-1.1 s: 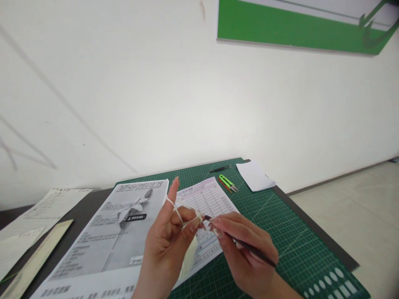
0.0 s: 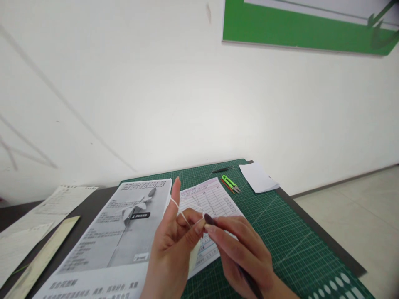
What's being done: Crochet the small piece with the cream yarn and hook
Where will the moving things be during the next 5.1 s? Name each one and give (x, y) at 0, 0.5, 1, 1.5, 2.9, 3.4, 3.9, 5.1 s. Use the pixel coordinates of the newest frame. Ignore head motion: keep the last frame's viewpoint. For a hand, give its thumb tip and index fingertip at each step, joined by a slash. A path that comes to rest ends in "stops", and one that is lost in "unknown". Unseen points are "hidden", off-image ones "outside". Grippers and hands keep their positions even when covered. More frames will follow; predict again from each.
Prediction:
dark-handled crochet hook: (229, 247) (225, 225) (234, 222) (238, 222) (276, 255) hidden hidden hidden
small cream crochet piece: (204, 226) (202, 238) (201, 249) (204, 258) (201, 247) (198, 230) (194, 223) (195, 226)
left hand: (202, 221)/(178, 183) (200, 236)/(189, 184) (198, 249)/(192, 186) (198, 258)/(199, 192) (199, 245)/(195, 190) (198, 224)/(188, 186) (196, 221)/(182, 189) (189, 225)/(173, 185)
right hand: (221, 243)/(211, 234) (226, 232)/(224, 224) (237, 220)/(231, 220) (243, 217)/(236, 223) (253, 260)/(239, 251) unknown

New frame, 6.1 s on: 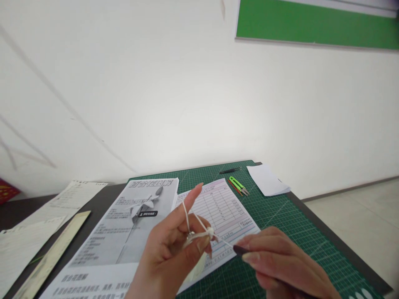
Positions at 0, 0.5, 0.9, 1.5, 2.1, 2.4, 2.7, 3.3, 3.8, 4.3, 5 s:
dark-handled crochet hook: (261, 266) (277, 245) (264, 231) (249, 218) (259, 236) (249, 264) (255, 250) (260, 235) (266, 241) (247, 220) (253, 258)
small cream crochet piece: (209, 233) (212, 254) (213, 258) (216, 245) (215, 225) (213, 236) (213, 243) (207, 248) (206, 257) (215, 253) (214, 227)
left hand: (208, 232)/(198, 188) (215, 253)/(213, 197) (214, 262)/(214, 199) (216, 247)/(212, 195) (215, 224)/(199, 190) (214, 236)/(210, 194) (216, 248)/(215, 193) (204, 250)/(214, 197) (198, 261)/(222, 207) (216, 260)/(218, 217) (216, 225)/(207, 193)
right hand: (259, 272)/(249, 265) (275, 251)/(263, 249) (264, 228)/(256, 232) (246, 210)/(241, 217) (243, 233)/(240, 223) (237, 261)/(233, 257) (247, 255)/(249, 246) (263, 237)/(260, 232) (269, 245)/(264, 248) (249, 211)/(244, 215) (240, 251)/(235, 241)

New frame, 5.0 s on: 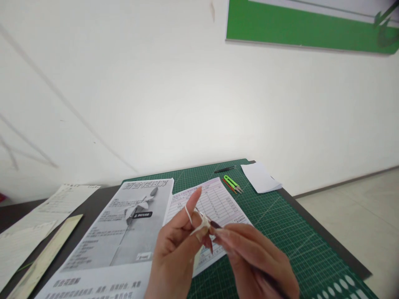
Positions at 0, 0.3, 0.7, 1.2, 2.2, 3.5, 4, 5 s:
dark-handled crochet hook: (240, 252) (234, 260) (235, 263) (245, 247) (239, 222) (243, 240) (239, 230) (231, 220)
small cream crochet piece: (204, 224) (200, 230) (196, 240) (200, 234) (207, 230) (194, 239) (190, 245) (200, 253)
left hand: (206, 223)/(198, 193) (197, 235)/(195, 193) (194, 246)/(201, 199) (200, 239)/(186, 196) (207, 230)/(191, 194) (188, 245)/(195, 191) (182, 249)/(196, 194) (199, 255)/(201, 200)
right hand: (229, 246)/(223, 237) (227, 257)/(217, 249) (230, 265)/(224, 262) (236, 250)/(233, 241) (234, 221)/(230, 218) (241, 249)/(238, 242) (244, 233)/(241, 228) (233, 211)/(228, 213)

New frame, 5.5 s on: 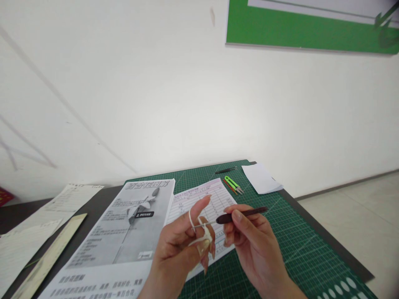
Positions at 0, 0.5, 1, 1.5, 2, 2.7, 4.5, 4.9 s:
dark-handled crochet hook: (234, 217) (245, 249) (235, 236) (239, 229) (240, 233) (257, 237) (257, 239) (243, 232)
small cream crochet piece: (207, 235) (206, 224) (200, 238) (201, 256) (201, 267) (201, 265) (197, 234) (195, 243)
left hand: (209, 238)/(207, 198) (209, 223)/(199, 192) (200, 245)/(207, 197) (200, 259)/(216, 214) (201, 263)/(221, 225) (202, 271)/(221, 224) (202, 240)/(195, 202) (197, 248)/(194, 201)
right hand: (233, 212)/(227, 212) (226, 242)/(225, 230) (230, 242)/(229, 236) (242, 227)/(236, 230) (249, 227)/(242, 236) (263, 244)/(250, 249) (248, 246)/(242, 240) (245, 238)/(239, 234)

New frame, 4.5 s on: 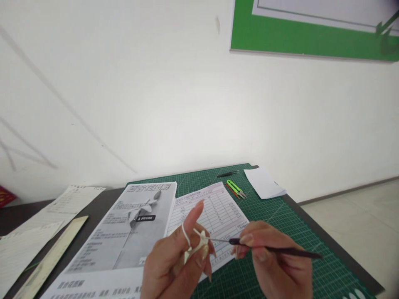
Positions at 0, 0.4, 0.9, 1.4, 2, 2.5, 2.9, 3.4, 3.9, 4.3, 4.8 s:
dark-handled crochet hook: (265, 248) (250, 239) (249, 251) (249, 264) (238, 238) (245, 255) (249, 253) (257, 258) (266, 266) (256, 213) (240, 210)
small cream crochet piece: (203, 241) (201, 250) (197, 240) (199, 237) (193, 231) (198, 223) (205, 227) (210, 225) (208, 226) (210, 251) (216, 249)
left hand: (208, 247)/(201, 207) (203, 256)/(200, 206) (191, 244)/(193, 206) (202, 247)/(190, 207) (200, 246)/(197, 207) (195, 238)/(190, 201) (201, 230)/(189, 194) (199, 235)/(188, 197) (200, 230)/(197, 194) (207, 249)/(204, 198) (211, 250)/(208, 201)
right hand: (256, 254)/(249, 248) (252, 246)/(246, 241) unknown

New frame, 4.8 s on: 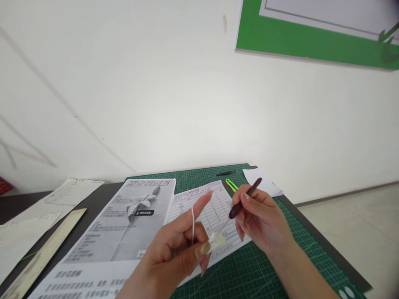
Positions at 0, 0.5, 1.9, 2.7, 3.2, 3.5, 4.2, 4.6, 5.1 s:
dark-handled crochet hook: (240, 205) (230, 204) (223, 253) (237, 217) (239, 216) (232, 208) (222, 248) (237, 220) (238, 219)
small cream crochet piece: (216, 241) (199, 221) (203, 219) (198, 230) (198, 242) (202, 226) (201, 222) (200, 226) (198, 238)
left hand: (211, 241)/(209, 196) (202, 225)/(199, 189) (205, 217)/(187, 189) (199, 225)/(190, 192) (202, 240)/(201, 200) (209, 226)/(202, 200) (206, 223)/(197, 191) (199, 224)/(191, 190) (197, 239)/(191, 189)
right hand: (241, 193)/(237, 205) (228, 196)/(224, 203) (218, 256)/(205, 244) (240, 219)/(236, 216) (244, 217)/(240, 216) (232, 201)/(227, 204) (221, 253)/(206, 238) (234, 224)/(232, 220) (241, 222)/(239, 220)

